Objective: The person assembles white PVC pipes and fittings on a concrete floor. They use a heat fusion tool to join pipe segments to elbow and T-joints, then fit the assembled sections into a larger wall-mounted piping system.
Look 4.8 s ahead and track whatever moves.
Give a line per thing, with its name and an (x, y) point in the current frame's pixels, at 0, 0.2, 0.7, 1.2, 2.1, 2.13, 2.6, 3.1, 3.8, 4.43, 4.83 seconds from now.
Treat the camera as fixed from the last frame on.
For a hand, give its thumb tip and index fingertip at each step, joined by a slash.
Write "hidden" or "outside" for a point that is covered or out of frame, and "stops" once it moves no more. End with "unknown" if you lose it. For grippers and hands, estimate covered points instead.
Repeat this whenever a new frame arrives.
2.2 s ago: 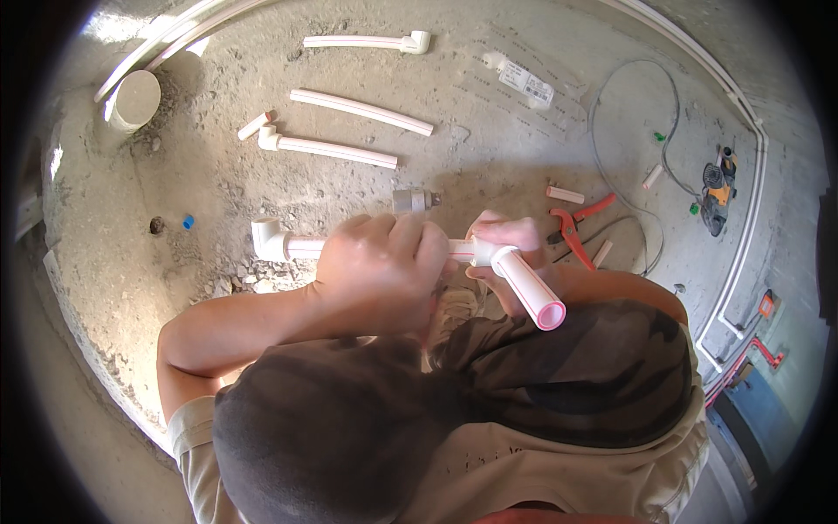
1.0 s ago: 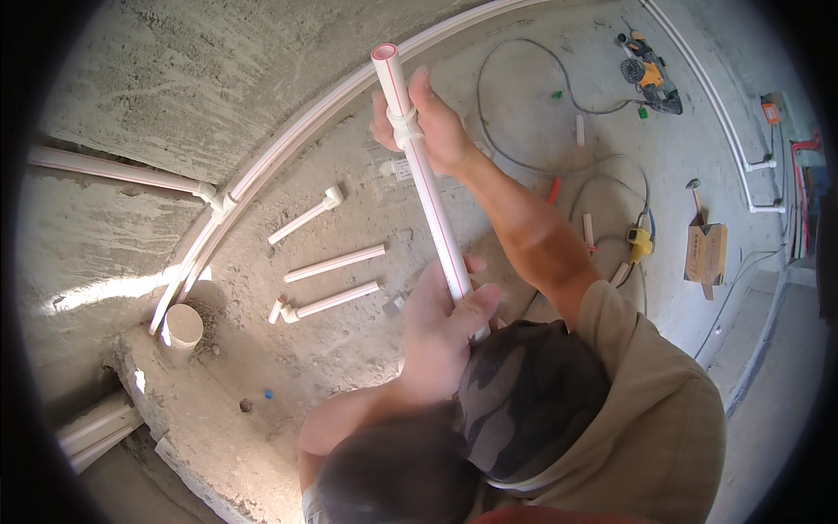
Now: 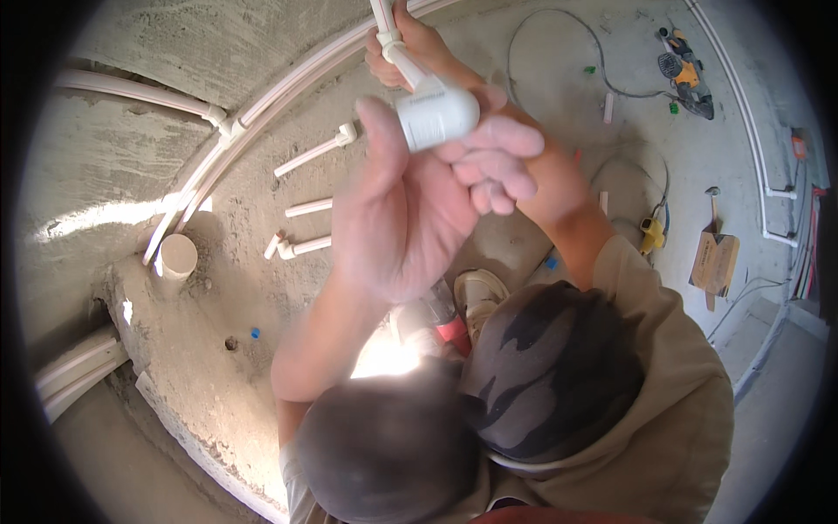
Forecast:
white pipe assembly with two elbows and a short stub: (410, 71) (416, 69) (440, 128) (446, 127) (449, 137) (449, 137) (429, 124) (419, 140) (430, 143) (419, 162) (423, 167)
left hand: (335, 108)/(495, 98) (350, 94)/(509, 90) (509, 273)/(498, 261) (496, 306)/(487, 290) (498, 308)/(489, 295) (498, 307)/(489, 295) (380, 162)/(516, 194) (361, 163)/(505, 184) (434, 246)/(512, 261) (437, 214)/(493, 236) (445, 244)/(447, 276)
right hand: (390, 8)/(370, 48) (398, 9)/(376, 45) outside/(386, 26) outside/(402, 33) outside/(406, 33) outside/(407, 33) (407, 22)/(391, 74) (401, 69)/(395, 120) (418, 41)/(395, 100) (385, 9)/(381, 78) (380, 24)/(399, 93)

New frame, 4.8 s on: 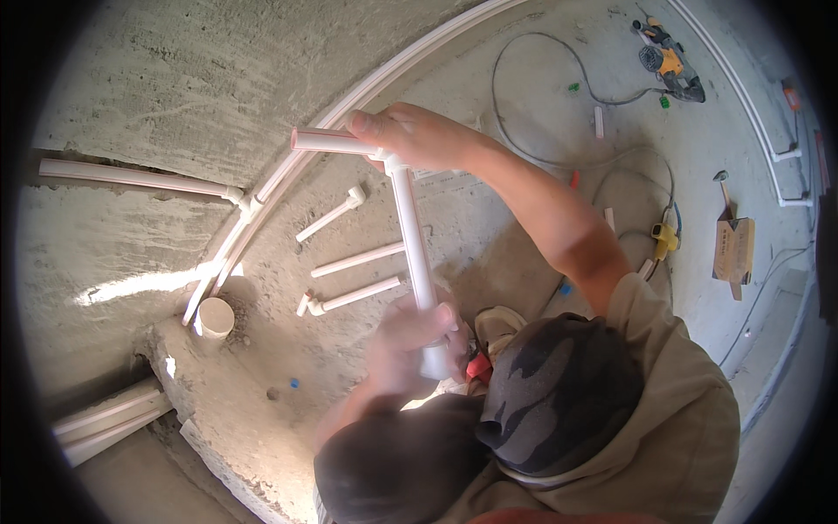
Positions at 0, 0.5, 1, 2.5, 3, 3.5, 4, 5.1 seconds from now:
white pipe assembly with two elbows and a short stub: (410, 233) (410, 222) (420, 248) (236, 324) (212, 379) (199, 365) (207, 358) (204, 350)
left hand: (437, 298)/(445, 323) (416, 299)/(449, 326) (442, 326)/(461, 348) (323, 386)/(308, 379) (227, 409)/(228, 402) (212, 383)/(216, 380) (220, 379)/(224, 379) (209, 375)/(213, 373)
right hand: (348, 115)/(385, 164) (388, 72)/(371, 151) (379, 108)/(378, 181) (273, 329)/(288, 321) (207, 327)/(201, 320) (222, 250)/(230, 252) (212, 244)/(218, 246) (218, 248)/(222, 249)

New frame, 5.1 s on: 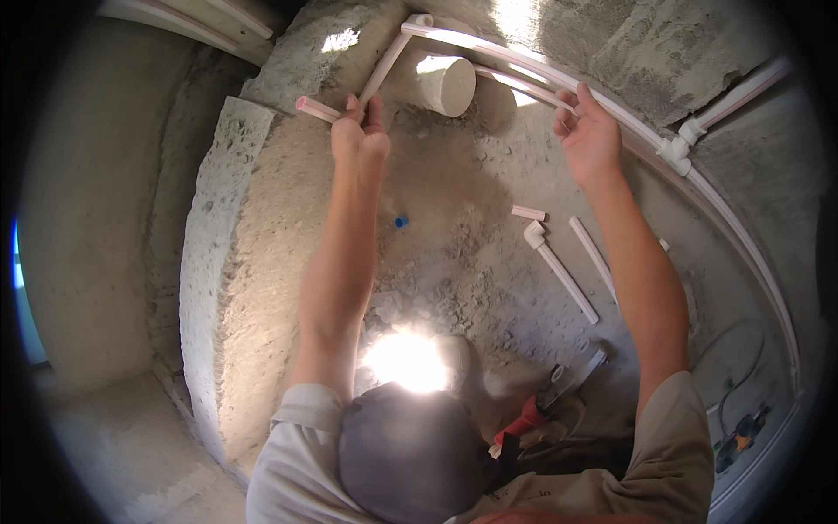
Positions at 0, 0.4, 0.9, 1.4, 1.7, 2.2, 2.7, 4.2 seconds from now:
white pipe assembly with two elbows and a short stub: (378, 75) (378, 73) (379, 72) (363, 76) (364, 76) (365, 77) (368, 79) (381, 91)
left hand: (347, 98)/(347, 100) (345, 105)/(350, 101) (345, 105)/(356, 98) (337, 102)/(349, 95) (336, 103)/(348, 95) (339, 100)/(352, 100) (344, 97)/(360, 107) (372, 97)/(380, 112)
right hand: (582, 87)/(572, 87) (576, 91)/(566, 90) (576, 90)/(564, 88) (543, 104)/(533, 106) (542, 116)/(532, 117) (546, 119)/(535, 119) (510, 142)/(507, 150) (282, 99)/(295, 94)

